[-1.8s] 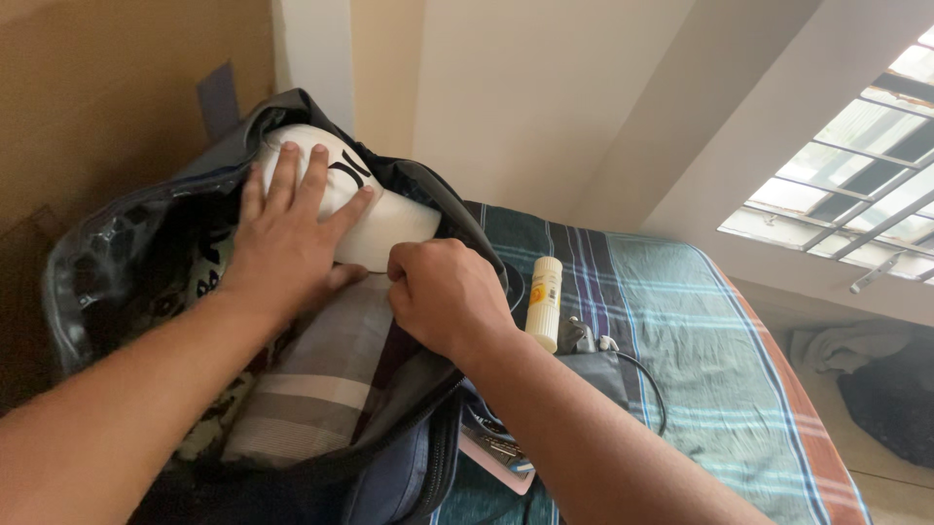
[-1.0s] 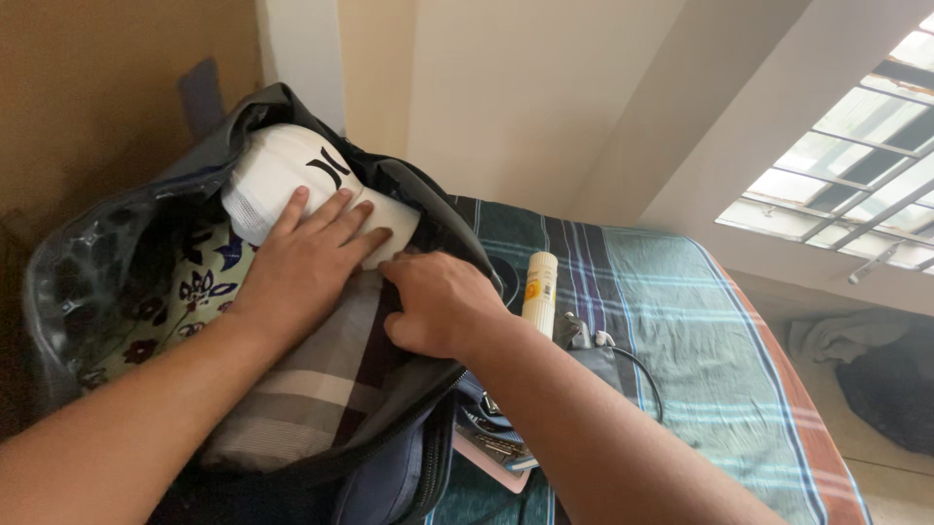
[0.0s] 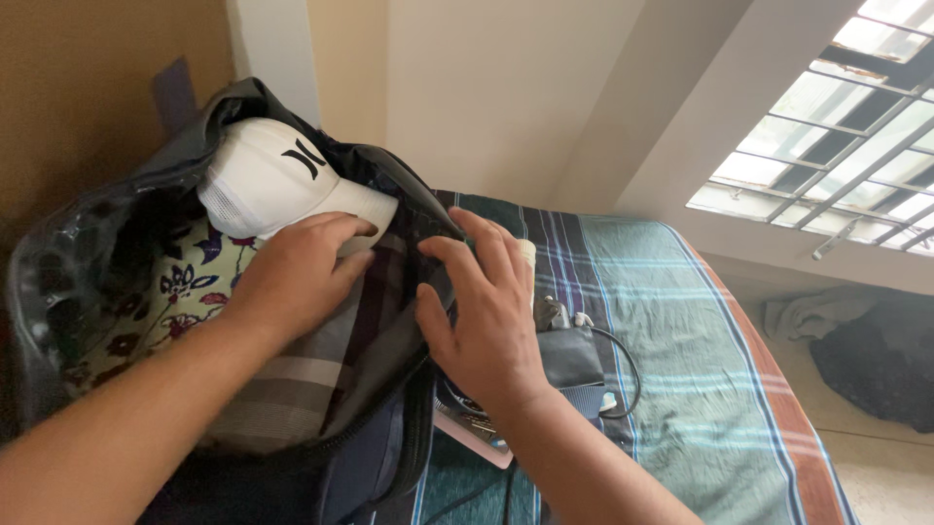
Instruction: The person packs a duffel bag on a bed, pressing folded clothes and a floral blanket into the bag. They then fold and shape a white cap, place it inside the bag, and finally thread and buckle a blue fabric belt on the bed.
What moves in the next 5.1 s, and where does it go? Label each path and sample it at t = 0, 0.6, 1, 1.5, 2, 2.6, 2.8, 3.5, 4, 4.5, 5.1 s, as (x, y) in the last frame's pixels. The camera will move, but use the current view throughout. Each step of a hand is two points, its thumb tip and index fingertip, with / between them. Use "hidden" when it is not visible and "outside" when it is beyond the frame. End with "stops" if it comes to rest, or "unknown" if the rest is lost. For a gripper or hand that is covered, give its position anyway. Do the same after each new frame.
blue fabric belt with star buckle: (584, 400) (584, 400) (584, 400) (584, 400) (459, 439) (472, 432) (481, 427) (549, 385) (520, 330) (539, 300) (526, 312)
white cap with black logo: (289, 182) (116, 184) stops
left hand: (367, 257)/(366, 230) (408, 314)/(390, 236) (449, 383)/(470, 307) (406, 501)/(410, 397) (366, 457)/(367, 418) (386, 441)/(377, 419) (399, 435)/(387, 425) (482, 419)/(475, 409) (472, 431)/(464, 369) (504, 406)/(487, 377) (446, 450)/(462, 416)
right hand: (427, 294)/(428, 248) (522, 376)/(519, 343) (511, 444)/(520, 369) (499, 443)/(493, 395) (491, 458)/(475, 386) (480, 441)/(476, 428) (465, 454)/(475, 431) (499, 383)/(497, 345) (538, 311)/(524, 349) (543, 295)/(524, 327) (538, 327)/(540, 336)

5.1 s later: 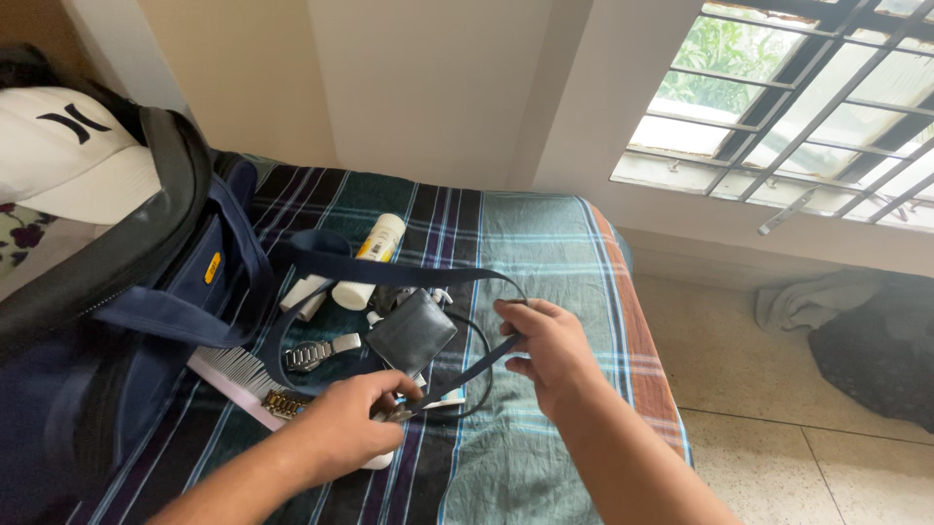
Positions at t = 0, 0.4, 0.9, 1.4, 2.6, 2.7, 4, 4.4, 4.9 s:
blue fabric belt with star buckle: (438, 277) (474, 210) (564, 208) (579, 280) (534, 429) (528, 427) (481, 337) (572, 372) (568, 353)
left hand: (398, 430)/(420, 397) (362, 418)/(388, 407) (311, 370)/(334, 337) (256, 365)/(285, 330) (285, 317)/(262, 277) (291, 284)/(282, 268) (274, 240)/(294, 275) (324, 257)/(332, 281) (337, 310)/(356, 319)
right hand: (501, 306)/(504, 316) (531, 258)/(533, 258) (622, 229)/(614, 244) (665, 214)/(659, 208) (542, 303)/(536, 276) (517, 315)/(515, 271) (515, 305)/(576, 207) (418, 385)/(427, 387) (451, 384)/(418, 367)

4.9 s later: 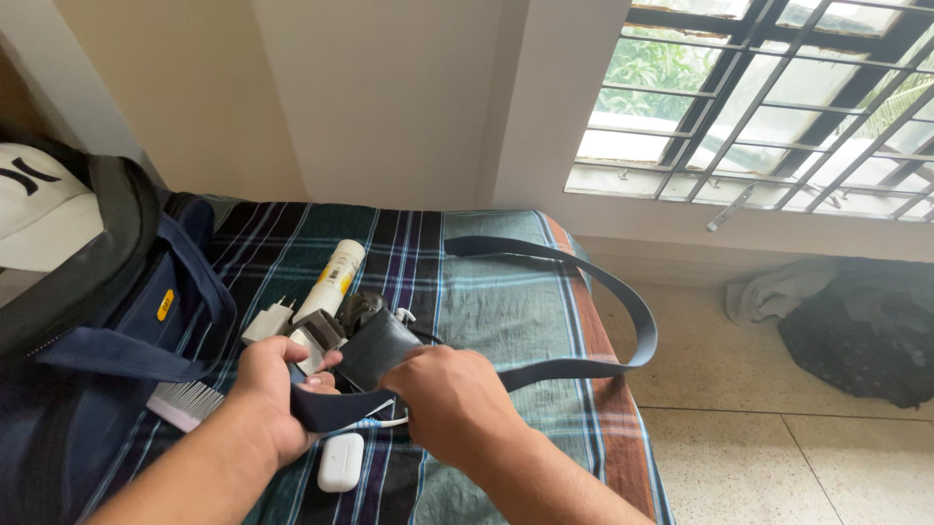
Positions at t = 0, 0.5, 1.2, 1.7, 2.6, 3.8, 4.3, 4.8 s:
blue fabric belt with star buckle: (540, 372) (489, 358) (471, 420) (429, 389) (444, 369) (427, 482) (425, 481) (422, 490)
left hand: (308, 348)/(328, 356) (208, 353)/(182, 397) (264, 349)/(275, 375) (407, 337)/(399, 354) (364, 443)/(353, 386) (369, 330)/(389, 350) (412, 324)/(416, 335) (416, 357)/(426, 309)
right hand: (425, 414)/(390, 399) (564, 340)/(558, 327) (512, 356)/(504, 358) (420, 391)/(503, 315) (549, 309)/(549, 299) (485, 322)/(495, 333) (462, 325)/(456, 347) (467, 319)/(456, 333)

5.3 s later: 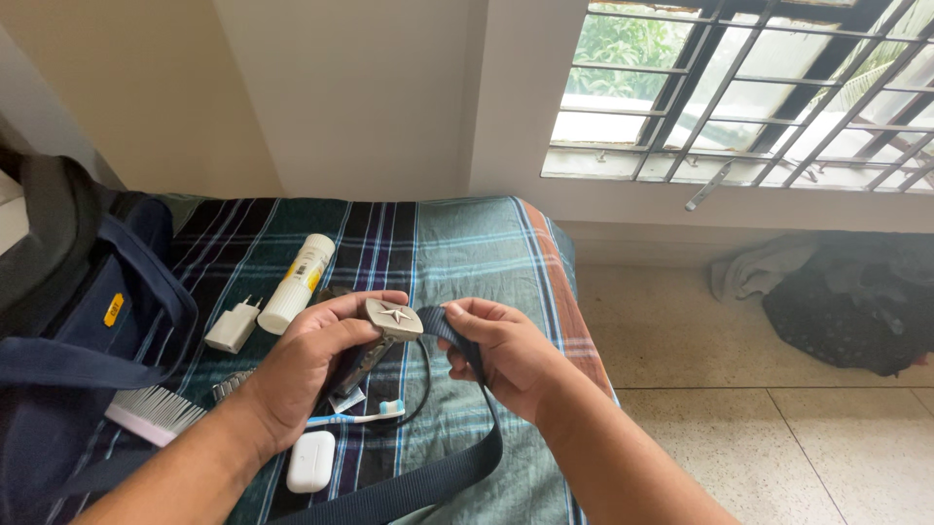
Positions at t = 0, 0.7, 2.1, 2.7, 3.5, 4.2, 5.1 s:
blue fabric belt with star buckle: (409, 487) (410, 495) (392, 493) (395, 499) stops
left hand: (371, 325)/(409, 304) (369, 340)/(409, 308) (361, 321)/(401, 300) (372, 328)/(408, 298) (384, 346)/(435, 342) (372, 328)/(421, 351) (367, 331)/(392, 332)
right hand: (451, 308)/(442, 318) (453, 320)/(446, 331) (454, 304)/(446, 316) (445, 312)/(436, 320) (456, 301)/(438, 319) (451, 286)/(421, 325) (418, 367)/(413, 344)

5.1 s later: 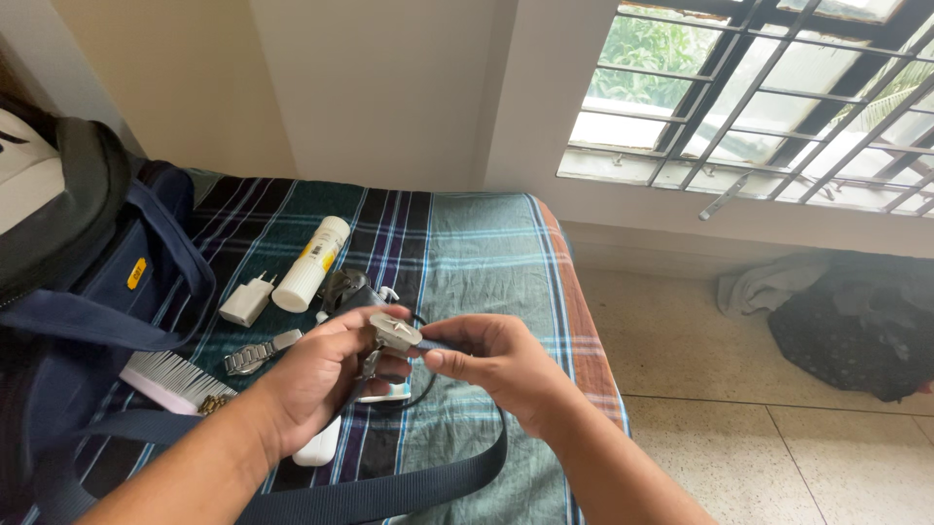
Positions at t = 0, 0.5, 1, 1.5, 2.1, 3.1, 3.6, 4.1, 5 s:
blue fabric belt with star buckle: (394, 491) (387, 491) (386, 488) (379, 486) (379, 487) (385, 459) (390, 438) (398, 432) (431, 441)
left hand: (378, 319)/(403, 321) (403, 324)/(410, 324) (400, 331)/(405, 324) (383, 328)/(394, 316) (396, 328)/(405, 324) (297, 289)/(308, 276) (259, 271)/(268, 254) (257, 293)/(263, 283) (373, 264)/(375, 239)
right hand: (427, 358)/(423, 335) (435, 361)/(438, 311) (437, 369)/(446, 303) (435, 379)/(437, 320) (421, 381)/(423, 323) (456, 342)/(455, 296) (468, 309)/(471, 267) (474, 310)/(474, 271) (499, 288)/(494, 248)

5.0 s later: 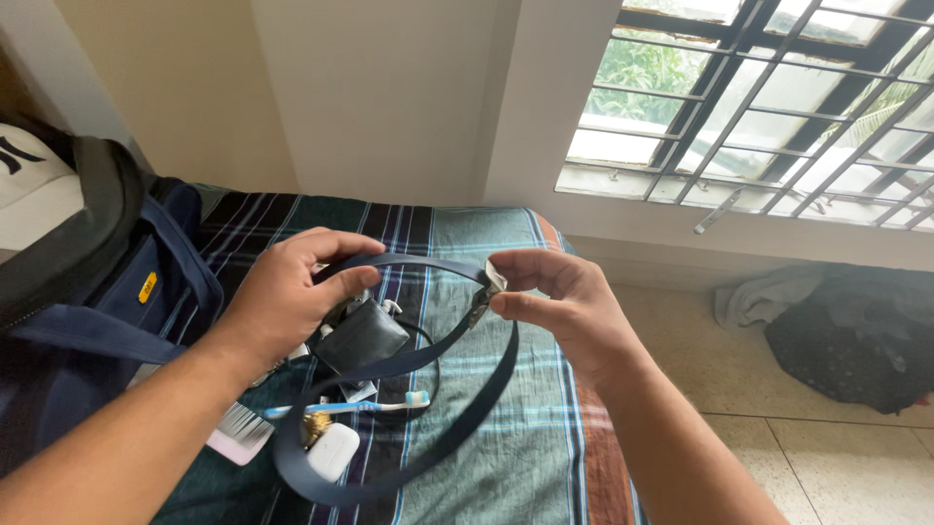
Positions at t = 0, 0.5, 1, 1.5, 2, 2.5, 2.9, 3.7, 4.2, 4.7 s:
blue fabric belt with star buckle: (430, 455) (487, 281) (440, 289) (428, 300) (418, 299) (414, 321) (413, 321) (302, 316) (410, 324) (307, 324)
left hand: (375, 279)/(376, 254) (281, 274)/(289, 262) (403, 311)/(419, 255) (361, 296)/(383, 278) (335, 298)/(355, 270) (396, 327)/(411, 285) (413, 341)/(348, 322) (423, 352)/(443, 293) (417, 345)/(355, 326) (412, 370)/(434, 306)
right hand: (498, 302)/(493, 263) (514, 305)/(507, 270) (471, 324)/(469, 285) (469, 336)/(465, 294) (465, 340)/(462, 297) (448, 364)/(442, 316) (473, 363)/(467, 315) (450, 359)/(443, 313) (474, 352)/(466, 306) (457, 352)/(449, 313)

